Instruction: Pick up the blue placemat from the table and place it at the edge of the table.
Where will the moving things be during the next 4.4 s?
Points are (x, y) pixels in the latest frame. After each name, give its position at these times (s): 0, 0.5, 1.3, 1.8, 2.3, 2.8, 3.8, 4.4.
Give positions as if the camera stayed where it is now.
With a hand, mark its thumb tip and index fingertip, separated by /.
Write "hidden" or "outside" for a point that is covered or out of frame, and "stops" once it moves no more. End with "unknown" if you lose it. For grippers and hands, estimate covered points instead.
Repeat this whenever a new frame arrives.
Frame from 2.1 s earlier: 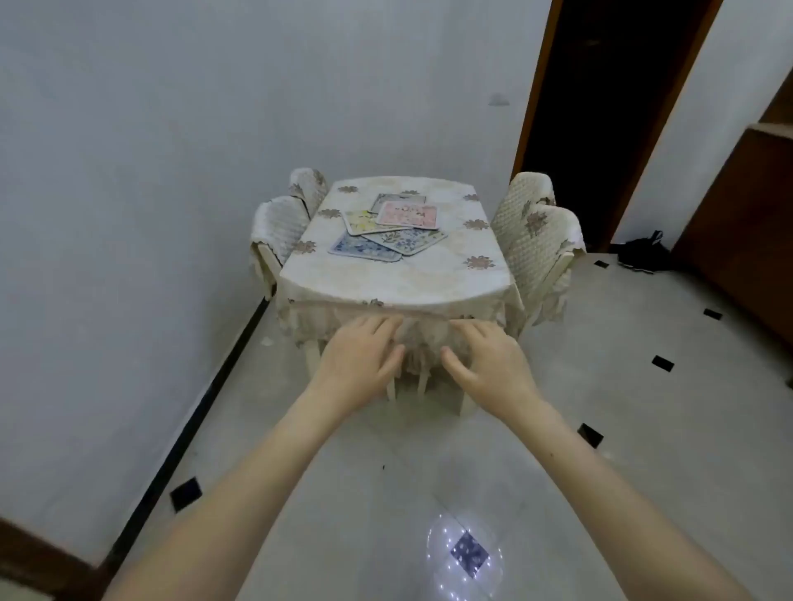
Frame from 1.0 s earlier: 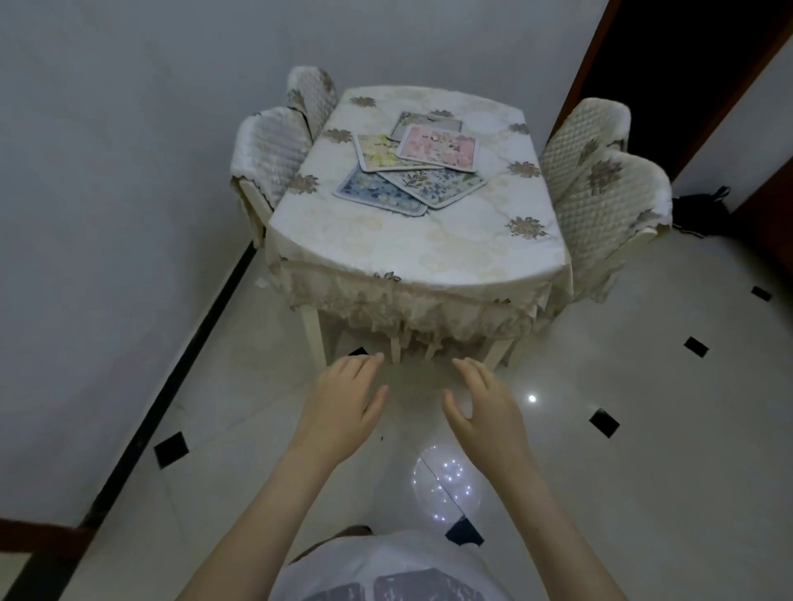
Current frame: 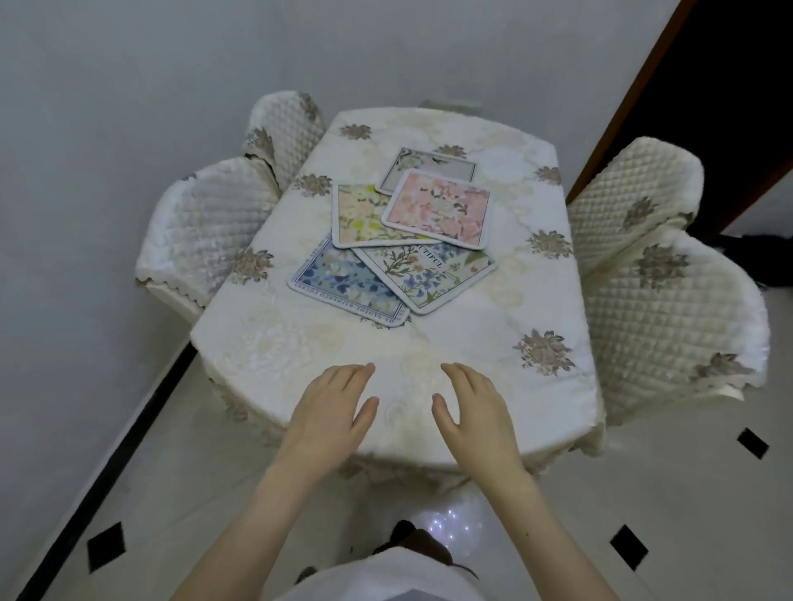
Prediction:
blue floral placemat: (357, 280) (357, 280) (359, 282) (360, 289) (365, 279) (377, 302) (386, 349) (409, 389)
left hand: (373, 394)/(370, 363) (370, 320)/(368, 298) (320, 275)/(313, 258) (310, 273)/(298, 260) (312, 256)/(309, 253) (318, 303)/(313, 300) (326, 346)/(316, 331) (349, 392)/(338, 373)
right hand: (438, 395)/(444, 366) (423, 321)/(426, 301) (389, 300)/(407, 296) (400, 303)/(415, 299) (413, 289)/(420, 284) (436, 317)/(446, 311) (449, 353)/(453, 349) (483, 410)/(485, 388)

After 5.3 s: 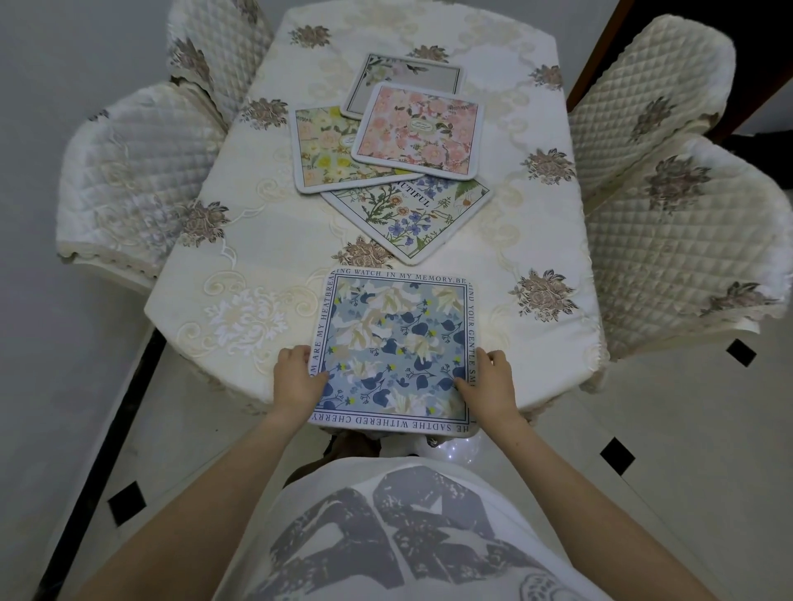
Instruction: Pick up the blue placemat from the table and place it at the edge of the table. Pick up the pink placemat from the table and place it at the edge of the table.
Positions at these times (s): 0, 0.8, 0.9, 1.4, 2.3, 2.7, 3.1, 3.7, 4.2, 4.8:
blue floral placemat: (396, 348) (394, 347) (409, 321) stops
pink floral placemat: (420, 129) (420, 129) (420, 129) (420, 129) (425, 140) (459, 174) (496, 210) (518, 232) stops
left hand: (327, 375)/(310, 354) (346, 319)/(341, 300) (351, 291)/(346, 271) (363, 160)/(359, 143) (387, 159)/(378, 143) (423, 199)/(414, 179) (459, 240)/(451, 221) (482, 261)/(474, 241) (505, 264)/(504, 243) (411, 218)/(407, 202)
right hand: (457, 379)/(471, 361) (443, 318)/(449, 296) (435, 289)/(444, 267) (415, 170)/(427, 150) (449, 163)/(468, 165) (491, 200)/(509, 200) (534, 243)/(552, 239) (558, 269)/(573, 253) (530, 266)/(532, 245) (455, 232)/(457, 210)

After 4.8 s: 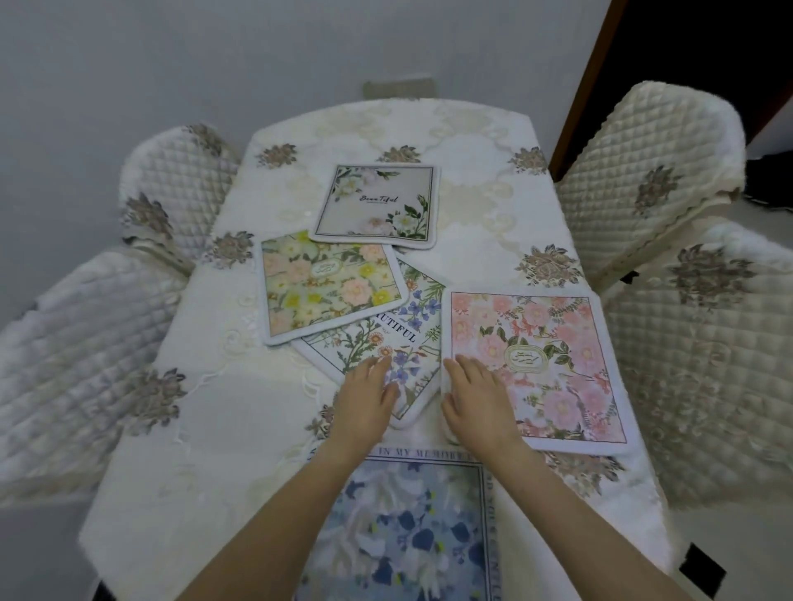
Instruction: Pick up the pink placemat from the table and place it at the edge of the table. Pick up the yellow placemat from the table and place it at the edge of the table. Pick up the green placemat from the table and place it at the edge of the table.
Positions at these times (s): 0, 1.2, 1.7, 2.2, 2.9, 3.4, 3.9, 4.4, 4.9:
yellow floral placemat: (328, 275) (330, 276) (330, 282) (284, 324) (241, 360) (236, 358) (228, 361) stops
left hand: (392, 379)/(386, 355) (275, 312)/(265, 296) (272, 315)/(262, 294) (208, 363)/(204, 340) (154, 397)/(157, 370) (179, 404)/(189, 377) (277, 344)/(285, 324) (321, 314)/(327, 293) (307, 309)/(322, 282)
right hand: (448, 392)/(448, 359) (358, 293)/(370, 279) (353, 286)/(374, 268) (300, 342)/(323, 320) (247, 391)/(277, 368) (236, 393)/(256, 366) (336, 379)/(358, 356) (341, 380)/(354, 348) (365, 381)/(357, 358)

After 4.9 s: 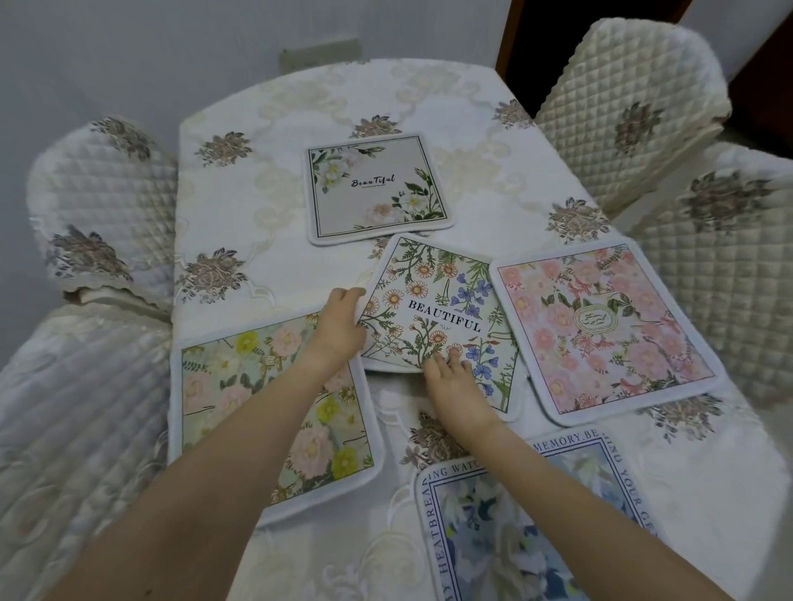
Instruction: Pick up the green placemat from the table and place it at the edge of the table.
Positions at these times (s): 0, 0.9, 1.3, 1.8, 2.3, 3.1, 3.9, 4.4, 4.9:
green wildflower placemat: (442, 322) (442, 323) (432, 320) (379, 357) (378, 356) (385, 396) outside outside outside
left hand: (356, 325)/(361, 290) (375, 320)/(371, 312) (361, 326)/(363, 302) (298, 372)/(297, 353) (306, 364)/(300, 331) (286, 410)/(283, 357) outside outside outside
right hand: (452, 389)/(431, 366) (432, 388)/(428, 367) (451, 370)/(445, 350) (443, 362)/(456, 339) (452, 374)/(454, 346) (498, 429)/(495, 379) outside outside outside

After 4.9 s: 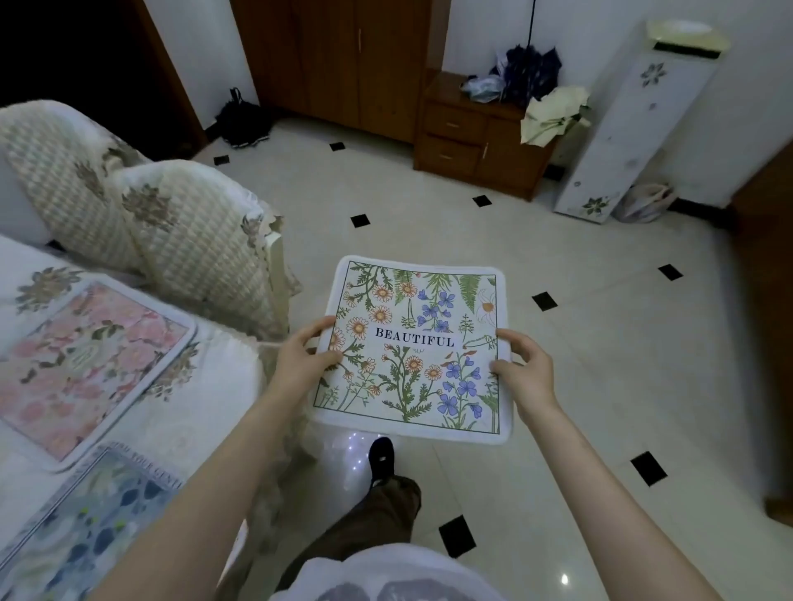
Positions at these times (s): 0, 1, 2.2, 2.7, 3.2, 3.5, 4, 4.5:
green wildflower placemat: (414, 344) (381, 109) (197, 44) (117, 30) outside outside outside outside
left hand: (343, 356)/(336, 318) (343, 126)/(332, 108) (176, 62)/(159, 53) (105, 47)/(82, 37) outside outside outside outside
right hand: (495, 369)/(494, 334) (429, 113)/(423, 92) (231, 37)/(219, 26) (143, 22)/(127, 12) (15, 25)/outside outside outside outside

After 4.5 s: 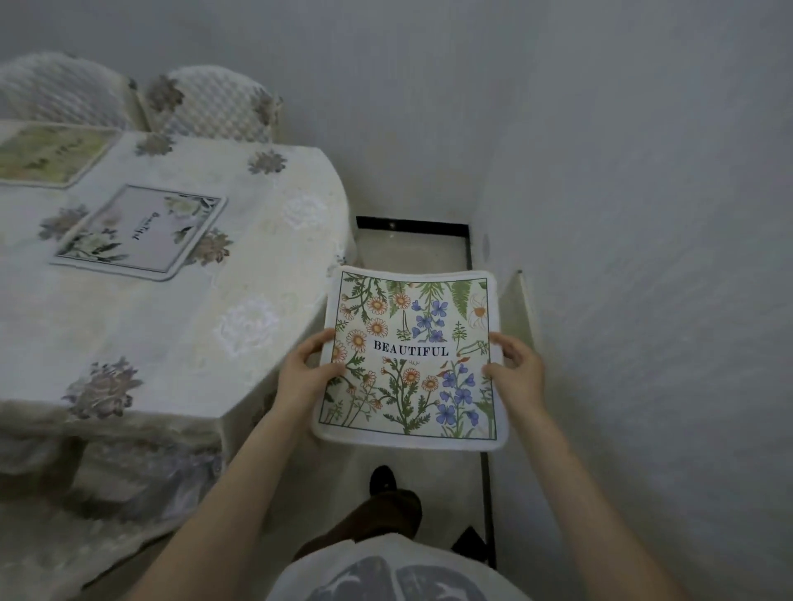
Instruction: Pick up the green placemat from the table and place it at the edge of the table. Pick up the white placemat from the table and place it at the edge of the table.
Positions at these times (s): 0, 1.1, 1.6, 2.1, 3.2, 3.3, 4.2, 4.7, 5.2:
green wildflower placemat: (410, 354) (296, 217) (216, 265) (132, 315) (145, 328) (143, 327) (138, 333) stops
white placemat with corner flowers: (144, 228) (144, 228) (144, 228) (144, 228) (144, 228) (144, 228) (148, 229) (156, 214) (189, 188)
left hand: (345, 369)/(337, 333) (275, 242)/(248, 228) (203, 299)/(166, 295) (112, 358)/(66, 361) (118, 369)/(101, 377) (119, 358)/(98, 366) (127, 239)/(80, 249) (139, 225)/(106, 234) (175, 202)/(148, 204)
right hand: (487, 373)/(489, 337) (337, 177)/(318, 166) (247, 212)/(222, 203) (163, 254)/(133, 248) (177, 269)/(146, 271) (175, 258)/(148, 255) (204, 222)/(172, 204) (209, 199)/(183, 186) (239, 175)/(214, 162)

